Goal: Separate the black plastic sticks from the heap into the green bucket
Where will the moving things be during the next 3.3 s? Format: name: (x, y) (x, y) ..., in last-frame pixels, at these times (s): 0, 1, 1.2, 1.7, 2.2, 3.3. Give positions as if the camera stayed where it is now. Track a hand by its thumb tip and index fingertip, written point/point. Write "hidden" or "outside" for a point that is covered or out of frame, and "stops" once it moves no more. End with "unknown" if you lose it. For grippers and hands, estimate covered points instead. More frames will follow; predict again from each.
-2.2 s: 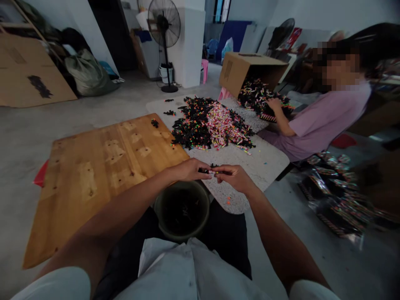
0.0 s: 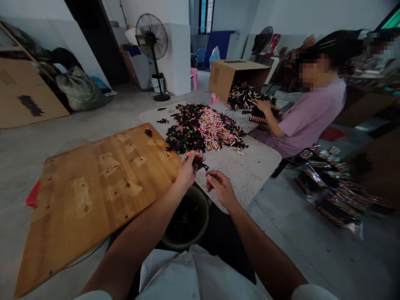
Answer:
bunch of black plastic sticks: (198, 163) (199, 166) (199, 166) (191, 172) (187, 159) (194, 159)
left hand: (195, 151)/(194, 156) (195, 154)/(195, 158) (194, 154)/(194, 158) (188, 159)/(191, 166) (192, 159)/(193, 161) (199, 160)/(199, 160)
right hand: (208, 176)/(206, 176) (211, 176)/(210, 177) (211, 174)/(210, 176) (203, 177)/(202, 181) (210, 149)/(208, 149) (212, 155)/(214, 156)

